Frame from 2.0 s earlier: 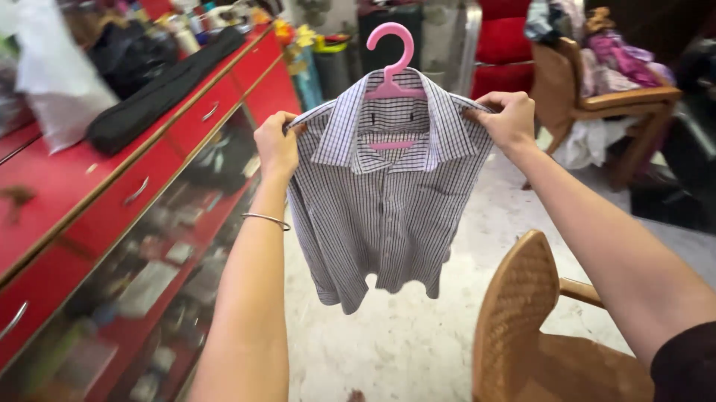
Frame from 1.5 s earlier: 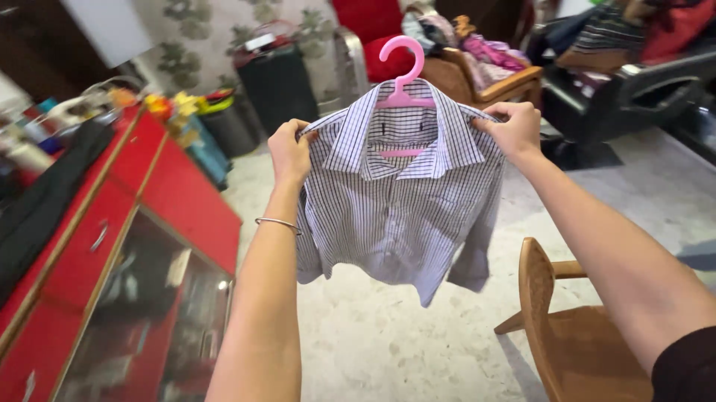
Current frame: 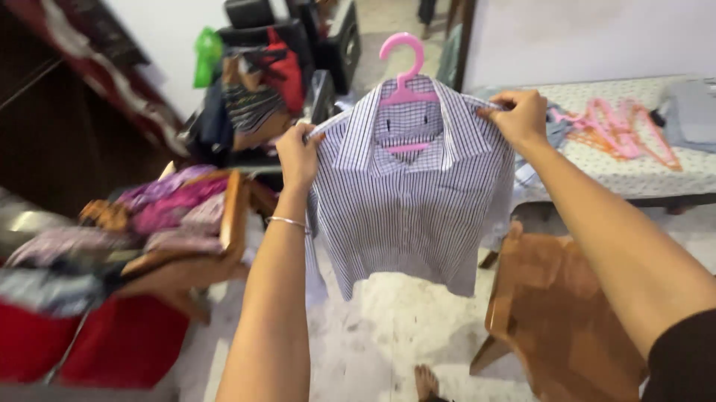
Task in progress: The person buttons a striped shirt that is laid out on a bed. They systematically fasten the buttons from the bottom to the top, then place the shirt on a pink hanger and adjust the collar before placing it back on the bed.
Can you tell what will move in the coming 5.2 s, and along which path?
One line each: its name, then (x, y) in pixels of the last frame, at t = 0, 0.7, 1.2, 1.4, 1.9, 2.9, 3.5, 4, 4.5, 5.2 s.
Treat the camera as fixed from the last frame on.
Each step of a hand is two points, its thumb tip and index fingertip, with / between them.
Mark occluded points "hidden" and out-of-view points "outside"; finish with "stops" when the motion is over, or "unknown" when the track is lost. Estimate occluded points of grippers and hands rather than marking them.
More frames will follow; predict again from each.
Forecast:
striped white shirt: (408, 195) (426, 115) (444, 76) (453, 71) (469, 62) (454, 58) (520, 76) (532, 86) (535, 87) (518, 98)
pink plastic hanger: (404, 92) (443, 50) (469, 40) (482, 38) (496, 42) (504, 42) (564, 76) (577, 95) (580, 97) (572, 98)
left hand: (321, 141)/(315, 137) (377, 62)/(374, 57) (417, 33)/(419, 28) (432, 31)/(433, 27) (454, 35)/(460, 32) (471, 35)/(481, 32) (532, 62)/(537, 61) (549, 78)/(551, 78) (548, 81)/(551, 78) (500, 68)/(501, 66)
right hand: (479, 118)/(487, 110) (496, 82)/(505, 77) (495, 84)/(504, 86) (501, 82)/(511, 86) (515, 74)/(524, 76) (499, 75)/(507, 80) (559, 110)/(562, 116) (568, 128)/(569, 135) (566, 134)/(568, 144) (521, 170)/(517, 179)

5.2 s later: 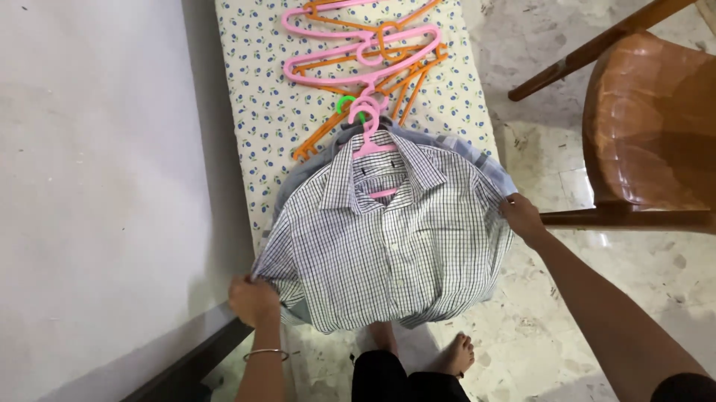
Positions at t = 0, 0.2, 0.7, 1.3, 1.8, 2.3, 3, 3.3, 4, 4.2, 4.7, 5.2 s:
striped white shirt: (386, 240) (388, 235) (393, 225) (393, 231) (398, 227) (397, 226) (379, 212) (379, 216) (367, 200) stops
pink plastic hanger: (369, 146) (369, 146) (369, 146) (379, 131) (371, 117) (381, 117) stops
left hand: (258, 279)/(250, 277) (237, 256)/(234, 261) (258, 205)/(256, 200) (305, 175)/(296, 176) (300, 162)/(288, 161) (313, 262)/(282, 261) (302, 313)/(294, 323) (298, 293)/(290, 303) (398, 310)/(387, 308) (470, 327)/(461, 325) (598, 340)/(579, 335) outside
right hand: (499, 202)/(505, 204) (500, 201)/(512, 196) (527, 164)/(529, 149) (471, 151)/(480, 146) (469, 134)/(477, 128) (486, 216)/(517, 209) (512, 275)/(518, 273) (510, 273)/(515, 269) (541, 279)/(544, 279) (561, 319)/(557, 316) outside/(713, 348) outside

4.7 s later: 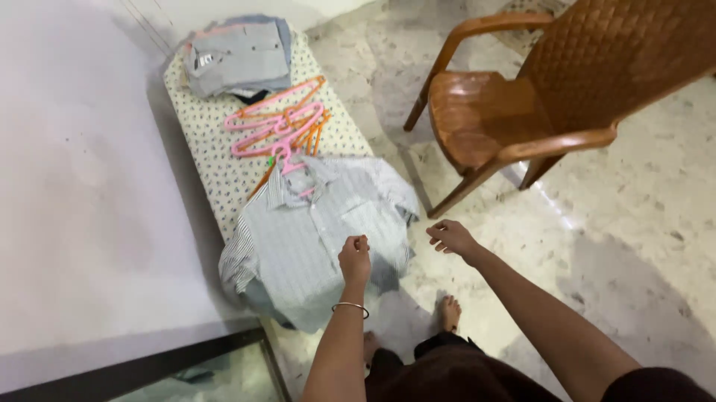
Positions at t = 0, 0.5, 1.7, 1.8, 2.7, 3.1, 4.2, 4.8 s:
left hand: (363, 237)/(364, 242) (437, 167)/(434, 173) outside outside outside outside outside outside
right hand: (429, 229)/(432, 233) (504, 168)/(501, 175) outside outside outside outside outside outside

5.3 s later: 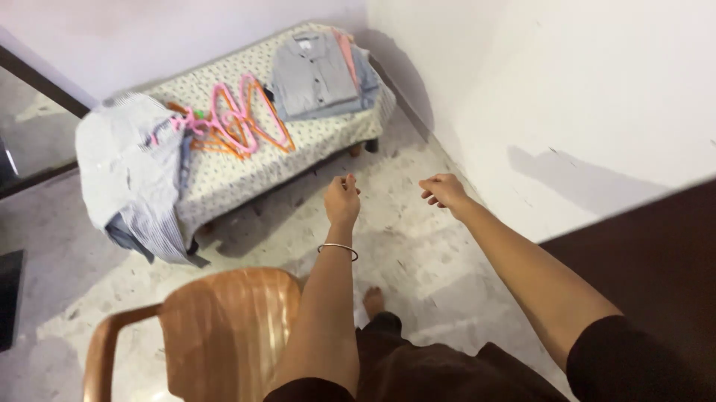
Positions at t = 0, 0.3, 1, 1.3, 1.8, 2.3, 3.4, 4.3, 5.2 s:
left hand: (351, 175)/(351, 182) (317, 120)/(319, 131) (284, 48)/(285, 56) (277, 39)/(275, 46) (279, 43)/(269, 46) (279, 47)/(258, 49) (267, 41)/(266, 40) (270, 38)/(273, 33) (266, 24)/(259, 24)
right hand: (422, 183)/(424, 188) (387, 127)/(390, 133) (346, 47)/(351, 57) (335, 32)/(341, 42) (326, 29)/(335, 35) (323, 33)/(333, 32) (321, 41)/(327, 32) (313, 35)/(299, 25) (329, 23)/(330, 21)

